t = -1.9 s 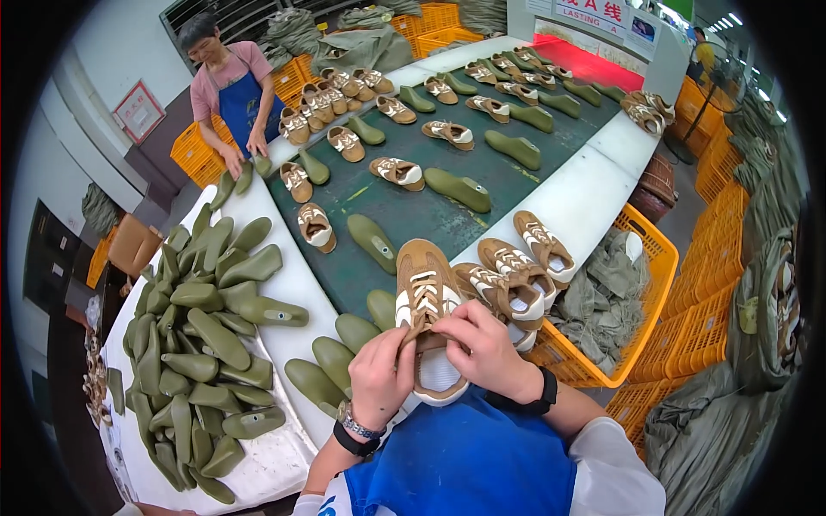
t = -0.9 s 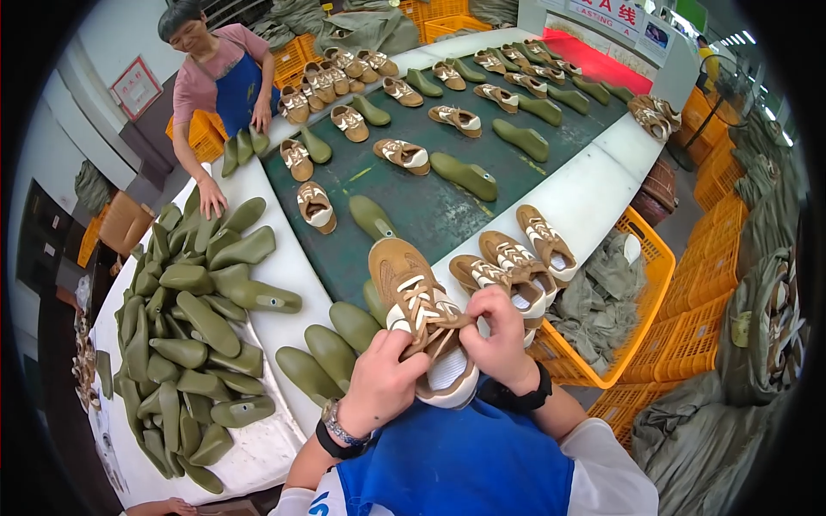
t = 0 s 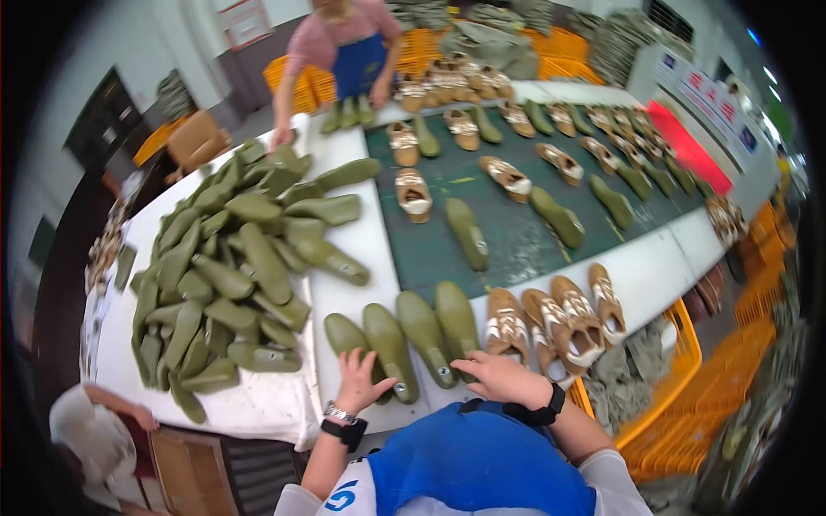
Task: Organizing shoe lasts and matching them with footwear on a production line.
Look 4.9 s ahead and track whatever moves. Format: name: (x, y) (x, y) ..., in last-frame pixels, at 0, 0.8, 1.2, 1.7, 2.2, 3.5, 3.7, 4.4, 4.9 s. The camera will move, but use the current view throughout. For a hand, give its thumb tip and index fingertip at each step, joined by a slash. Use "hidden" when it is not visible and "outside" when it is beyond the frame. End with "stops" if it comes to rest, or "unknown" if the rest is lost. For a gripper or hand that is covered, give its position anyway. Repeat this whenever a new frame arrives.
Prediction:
green shoe last: (299, 232) (299, 232) (310, 269) (296, 310) (323, 375) stops
green shoe last: (265, 357) (265, 357) (265, 357) (265, 357) (250, 359) (315, 205) (319, 177) stops
left hand: (392, 380)/(371, 353) (353, 333)/(328, 310) (343, 274)/(308, 266) (327, 339)/(297, 312) (289, 346)/(264, 339) (309, 206)/(309, 201) (332, 231)/(336, 223) (299, 259)/(286, 242) (264, 238)/(239, 226)
right hand: (472, 386)/(456, 362) (418, 364)/(420, 332) (426, 367)/(427, 334) (427, 360)/(425, 328) (424, 361)/(424, 329) (410, 373)/(413, 342) unknown

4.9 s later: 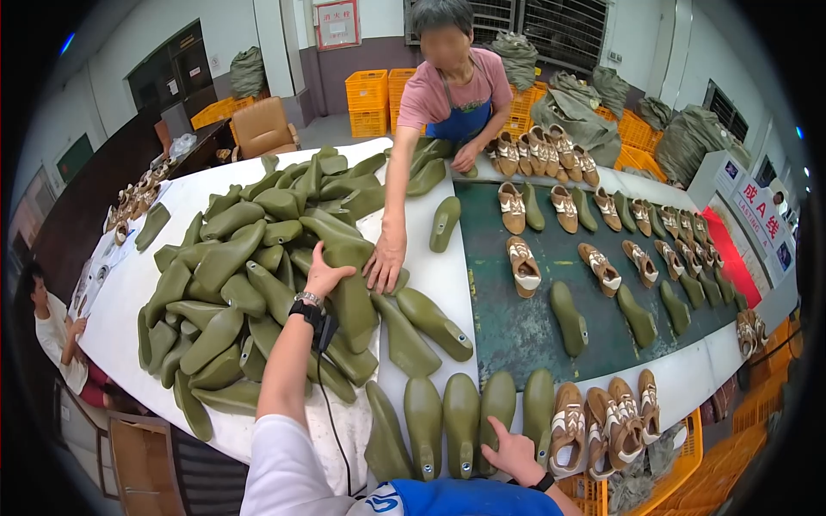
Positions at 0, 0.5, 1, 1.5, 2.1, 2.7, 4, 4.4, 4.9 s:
green shoe last: (348, 290) (384, 350) (386, 364) stops
green shoe last: (280, 350) (280, 350) (280, 350) (279, 351) (303, 417) (303, 425) stops
green shoe last: hidden (340, 350) (340, 350) (340, 350) (340, 350) (338, 352) (399, 253) (400, 221) (400, 221)
green shoe last: hidden hidden hidden (319, 363) (319, 363) hidden (340, 358) (350, 355) (368, 234)
left hand: (352, 269)/(321, 243) (382, 377)/(397, 367) (349, 381)/(339, 359) (301, 367)/(285, 360) (331, 447)/(314, 424) (316, 355)/(313, 335) (341, 353)/(344, 359) (337, 348)/(356, 352) (368, 302)/(352, 299)
right hand: (484, 448)/(493, 419) (484, 445)/(493, 416) (485, 443)/(494, 413) (486, 441)/(495, 411) (487, 439)/(496, 409) (483, 439)/(493, 410) (426, 284)/(431, 266) (442, 343)/(451, 322) (441, 343)/(451, 327)

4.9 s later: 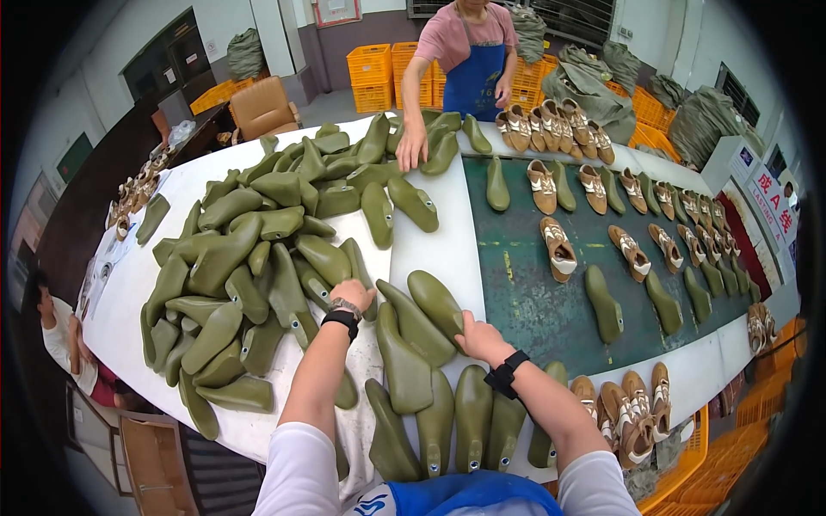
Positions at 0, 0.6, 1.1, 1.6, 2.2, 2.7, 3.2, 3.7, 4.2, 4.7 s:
green shoe last: (359, 273) (403, 327) (423, 268) (373, 238) (373, 238) (373, 238) hidden hidden hidden hidden
green shoe last: (330, 368) (330, 368) (330, 368) (322, 358) (341, 352) (369, 371) stops
green shoe last: (314, 284) (314, 284) (314, 284) (314, 284) (314, 284) (301, 288) (313, 348) (321, 351) (329, 354) (337, 357)
green shoe last: (285, 284) (285, 284) (285, 284) (285, 284) (285, 284) (285, 284) (285, 284) (290, 303) (296, 323) (302, 344)
green shoe last: (436, 306) (430, 309) (425, 313) (425, 313) (431, 306) (418, 306) (414, 299) (431, 301) (438, 299) (446, 300)
left hand: (375, 294)/(356, 291) (343, 378)/(345, 349) (303, 374)/(285, 361) (307, 337)/(293, 329) (321, 363)/(327, 347) (321, 309)/(311, 309) (309, 376)/(295, 374) (386, 268)/(385, 240) (302, 351)/(303, 331) (308, 366)/(284, 337)
right hand: (457, 338)/(468, 318) (453, 287)/(432, 297) (442, 267)/(442, 255) (428, 321)/(420, 310) (453, 330)/(462, 309) (442, 333)/(452, 318) (439, 327)/(447, 310) (439, 324)/(442, 303) (450, 325)/(451, 320) (472, 328)/(483, 308)

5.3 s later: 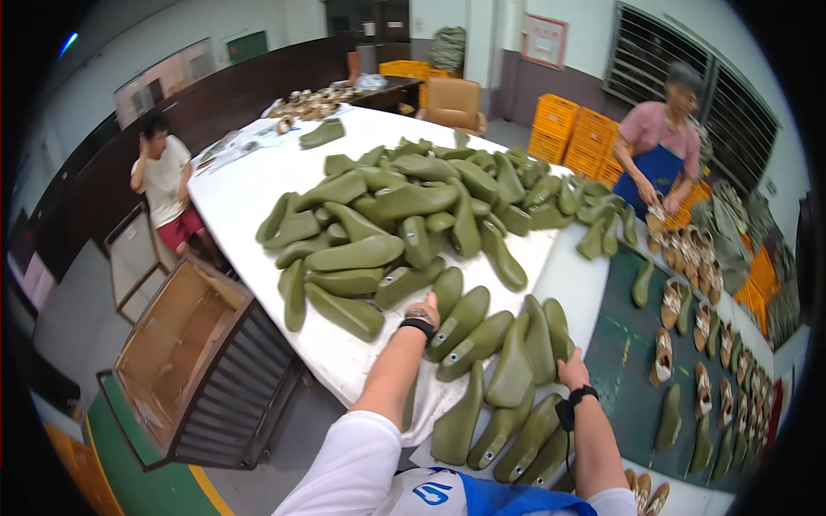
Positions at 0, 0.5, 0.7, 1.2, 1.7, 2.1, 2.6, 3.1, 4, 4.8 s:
brown and white sneaker: (608, 483) (608, 483) (608, 483) (608, 483) (608, 483) (608, 483) (608, 483) (608, 483) (608, 483) (628, 488)
green shoe last: (558, 330) (563, 331) (563, 332) (562, 331) (563, 331) (564, 336) (585, 345) (630, 392) (646, 411) (646, 411)
left hand: (432, 313)/(430, 291) (438, 317)/(436, 292) (438, 314)/(436, 290) (436, 322)/(437, 293) (438, 317)/(438, 291) (443, 314)/(441, 306) (415, 333)/(419, 286) (404, 332)/(408, 284) (493, 456)/(527, 431) (479, 468)/(501, 441)
right hand: (560, 362)/(577, 351) (567, 365)/(581, 352) (566, 365)/(581, 352) (567, 364)/(581, 351) (567, 363)/(581, 350) (565, 369)/(581, 357) (595, 352)/(597, 364) (625, 418)/(626, 420) (545, 496)/(559, 479) (622, 507)/(627, 500)

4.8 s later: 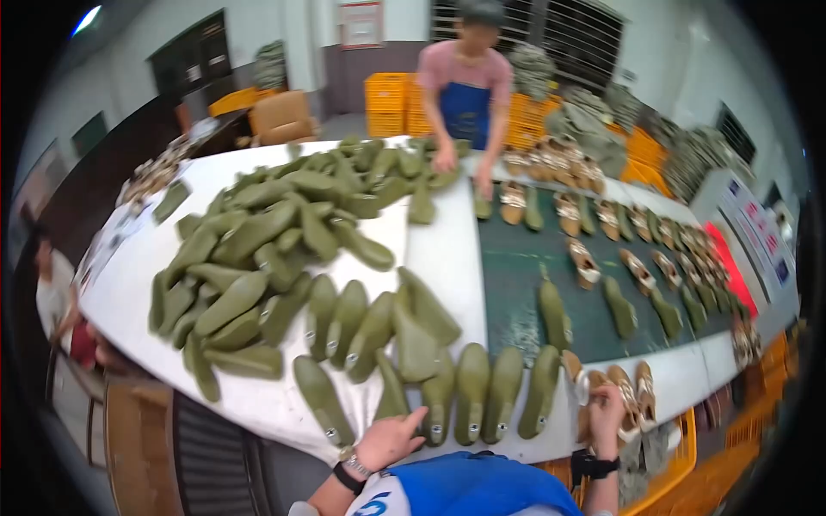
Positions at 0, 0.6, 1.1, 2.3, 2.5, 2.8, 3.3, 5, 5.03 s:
brown and white sneaker: (578, 384) (363, 381) (429, 345) (516, 278) (523, 256) stops
green shoe last: (323, 400) (323, 400) (323, 400) (323, 400) (323, 400) (323, 400) (325, 407) (302, 355) (302, 355)
green shoe last: (285, 308) (285, 308) (285, 308) (285, 308) (285, 308) (285, 308) (285, 308) (426, 292) (427, 282)
left hand: (418, 443)/(419, 411) (380, 401)/(378, 379) (424, 397)/(396, 357) (321, 397)/(307, 375) (304, 403)/(289, 388) (323, 421)/(296, 399) (340, 423)/(308, 405) (371, 371)/(376, 357) (370, 363)/(375, 351)
right hand: (587, 401)/(587, 394) (423, 418)/(409, 389) (453, 375)/(447, 349) (526, 294)/(527, 282) (507, 301)/(505, 289) (465, 374)/(455, 363) (430, 363)/(420, 345) (432, 278)/(408, 294) (433, 268)/(407, 284)

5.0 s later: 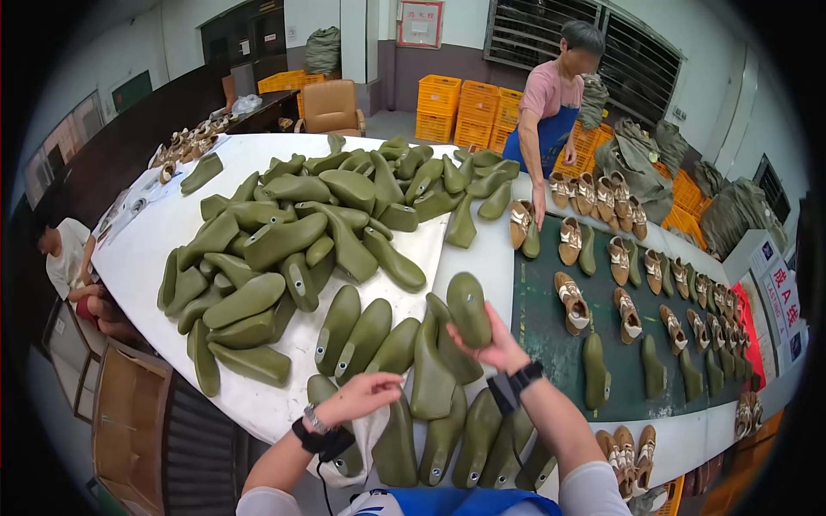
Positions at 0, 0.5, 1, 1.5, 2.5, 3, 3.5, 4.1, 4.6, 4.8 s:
brown and white sneaker: (607, 454) (607, 454) (607, 454) (607, 454) (607, 454) (607, 454) (609, 450) (621, 455) (524, 424) (524, 429)
green shoe last: (469, 310) (473, 244) stops
green shoe last: (299, 281) (296, 278) (383, 355) (432, 229) stops
green shoe last: (284, 240) (284, 240) (284, 240) (278, 246) (551, 342) (551, 342) (554, 365) stops
left hand: (396, 395)/(404, 381) (303, 279)/(282, 265) (367, 380)/(369, 362) (250, 263)/(238, 239) (435, 392)/(446, 379) (362, 424)/(367, 399) (381, 450)/(387, 428) (478, 478)/(500, 458) (490, 443)/(495, 405) (495, 445)/(495, 403)
right hand: (483, 304)/(453, 315) (448, 326)/(432, 327) (396, 355)/(382, 355) (444, 292)/(434, 295) (562, 343)/(538, 339) (551, 365)/(555, 346) (593, 439)/(598, 443) (609, 473)/(627, 465) (521, 450)/(538, 420) (514, 446)/(530, 420)

